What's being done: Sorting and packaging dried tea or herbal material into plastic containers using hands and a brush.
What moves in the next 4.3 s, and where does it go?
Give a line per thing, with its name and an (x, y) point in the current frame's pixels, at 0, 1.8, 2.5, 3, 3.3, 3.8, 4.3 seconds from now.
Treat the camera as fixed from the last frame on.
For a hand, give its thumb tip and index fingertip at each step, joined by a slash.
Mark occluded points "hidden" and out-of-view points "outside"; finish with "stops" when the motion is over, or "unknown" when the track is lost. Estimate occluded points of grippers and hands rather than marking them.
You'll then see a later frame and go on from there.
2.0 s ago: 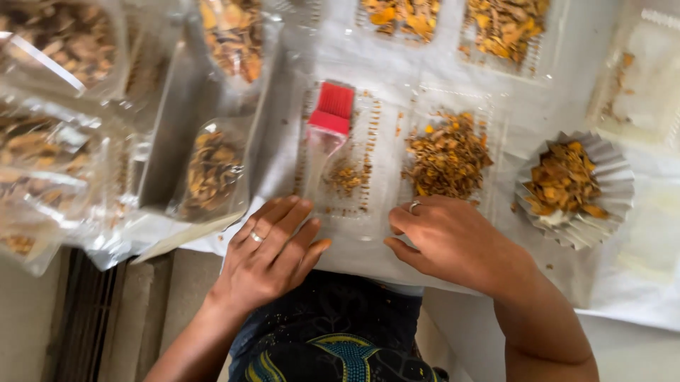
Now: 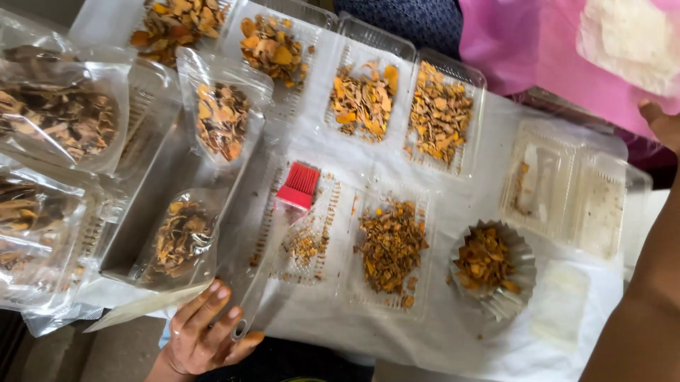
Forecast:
clear plastic zip pouch: hidden hidden (594, 326) (384, 289) (384, 308) (376, 335) (373, 301)
left hand: (260, 336)/(236, 309) (260, 317)/(250, 298) (272, 309)/(260, 292) (310, 337)/(310, 292) (317, 334)/(315, 288) (318, 334)/(312, 310) (318, 325)/(312, 302)

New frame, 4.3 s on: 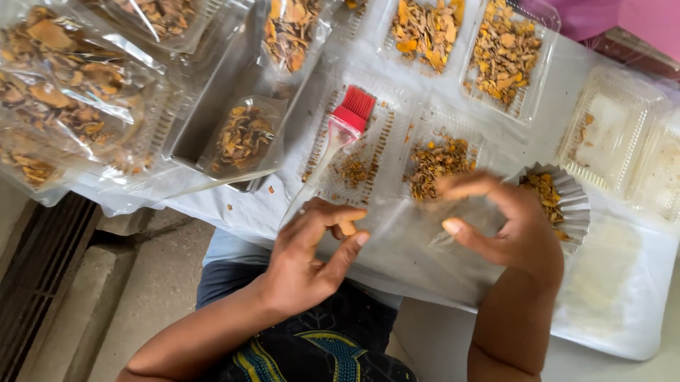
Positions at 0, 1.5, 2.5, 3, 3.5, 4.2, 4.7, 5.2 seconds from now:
clear plastic zip pouch: (416, 228) (433, 240) (525, 194) (490, 188) (485, 183) (539, 192) (554, 186) (512, 190)
bunch of small dried orange-brown herb pieces: (439, 167) (439, 167) (448, 190) (451, 191) (473, 176) (516, 191) (547, 186) (518, 199)
left hand: (364, 239)/(360, 216) (392, 247)/(438, 209) (421, 188)/(447, 177) (417, 167)/(456, 164) (439, 181)/(479, 153) (445, 151)/(482, 142) (425, 232)/(467, 177) (416, 184)/(433, 187)
right hand: (450, 228)/(455, 195) (391, 268)/(465, 195) (503, 228)/(513, 146) (472, 224)/(481, 150) (460, 215)/(484, 137) (506, 235)/(544, 144) (516, 217)/(560, 137) (490, 226)/(500, 149)

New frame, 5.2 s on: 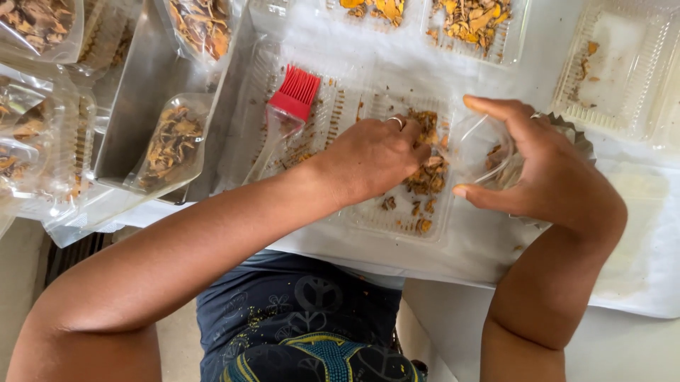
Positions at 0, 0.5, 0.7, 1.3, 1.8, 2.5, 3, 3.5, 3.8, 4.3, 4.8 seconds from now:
clear plastic zip pouch: (487, 151) (461, 148) (462, 151) (480, 137) (571, 131) (505, 143) (494, 149) (457, 149) (465, 150) (488, 148) (491, 155)
bunch of small dried orange-brown herb pieces: (496, 159) (485, 149) (480, 145) (465, 131) (542, 138) (503, 144) (493, 150) (453, 144) (463, 146) (484, 145) (487, 148)
left hand: (387, 156)/(407, 157) (399, 146)/(448, 120) (392, 148)/(458, 112) (423, 139)/(495, 110) (402, 177)/(435, 121) (405, 166)/(429, 139) (370, 142)/(415, 141) (416, 151)/(451, 121) (417, 146)/(456, 115) (422, 173)/(527, 107) (426, 166)/(546, 123)
right hand: (466, 196)/(469, 102) (436, 188)/(451, 95) (434, 186)/(447, 94) (452, 171)/(477, 92) (524, 182)/(586, 65) (472, 180)/(497, 79) (464, 190)/(476, 90) (428, 185)/(453, 98) (428, 185)/(457, 95) (453, 170)/(485, 74) (452, 175)/(486, 90)

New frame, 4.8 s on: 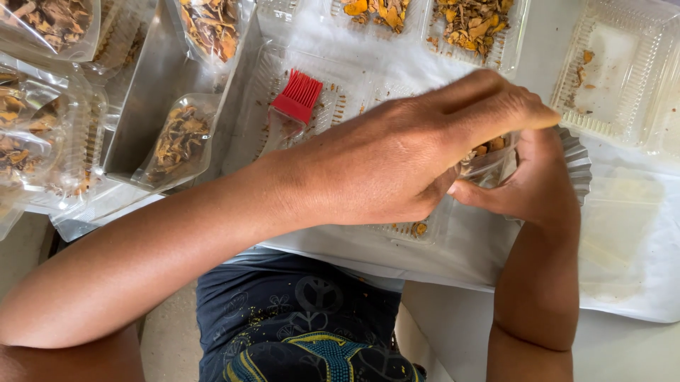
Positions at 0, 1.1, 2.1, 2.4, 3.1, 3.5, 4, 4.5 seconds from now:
clear plastic zip pouch: (489, 157) (577, 125) (544, 130) (531, 131) (490, 151) (485, 153) (477, 152) (469, 147)
bunch of small dried orange-brown herb pieces: (486, 150) (554, 135) (525, 137) (514, 139) (487, 149) (484, 151) (480, 152) (469, 147)
left hand: (426, 166)/(540, 123) (416, 198)/(451, 144) (422, 179)/(427, 179) (420, 218)/(428, 193) (382, 227)/(414, 148) (390, 195)/(418, 163) (388, 190)/(395, 193) (382, 142)/(440, 122)
right hand: (452, 177)/(485, 94) (535, 160)/(657, 55) (482, 174)/(609, 54) (476, 171)/(589, 55) (447, 183)/(492, 90) (443, 187)/(486, 96) (439, 188)/(478, 97) (436, 184)/(473, 85)

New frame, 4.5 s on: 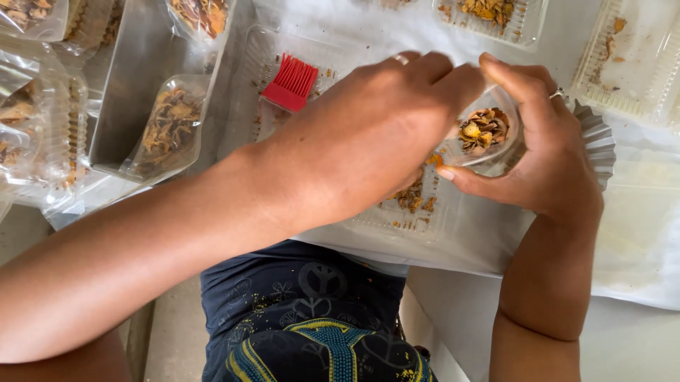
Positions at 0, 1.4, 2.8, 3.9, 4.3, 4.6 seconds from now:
clear plastic zip pouch: (483, 129) (525, 117) (606, 94) (574, 71) (568, 72) (566, 74)
bunch of small dried orange-brown herb pieces: (483, 129) (521, 119) (582, 117) (561, 100) (552, 97) (554, 97)
left hand: (388, 125)/(453, 103) (480, 173)/(494, 92) (526, 95)/(515, 76) (411, 174)/(413, 163) (414, 206)/(407, 184) (431, 200)/(430, 185)
right hand: (445, 170)/(491, 59) (468, 157)/(549, 39) (533, 94)/(604, 44) (509, 97)/(608, 28) (505, 96)/(628, 18) (507, 96)/(641, 12)

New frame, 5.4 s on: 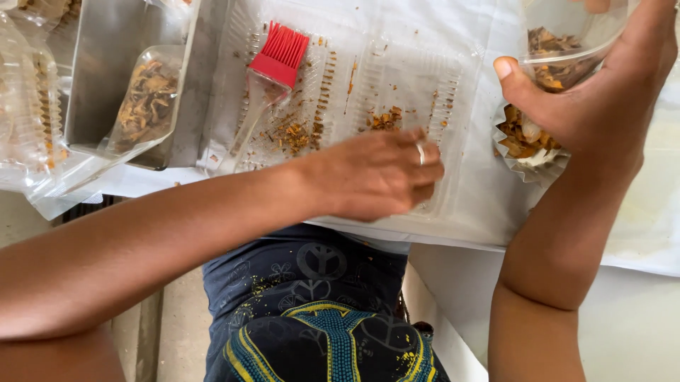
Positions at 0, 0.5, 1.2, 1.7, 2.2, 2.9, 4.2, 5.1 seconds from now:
clear plastic zip pouch: (566, 40) (555, 45) (530, 47) (530, 61) (491, 114) (510, 116) (555, 60) (537, 66)
bunch of small dried orange-brown herb pieces: (557, 57) (545, 61) (525, 72) (525, 79) (491, 115) hidden (538, 68) (522, 74)
left hand: (416, 186)/(412, 185) (423, 206)/(414, 204) (388, 190)/(419, 122) (379, 146)/(403, 137) (381, 137)/(398, 144) (419, 93)/(503, 47) (394, 172)/(396, 172) (388, 158)/(400, 152)
right hand: (506, 59)/(606, 7) (498, 63)/(588, 14) (483, 81)/outside (479, 92)/(555, 1) (452, 163)/(497, 38) (456, 144)/(502, 30) (480, 112)/outside (471, 115)/(564, 6)

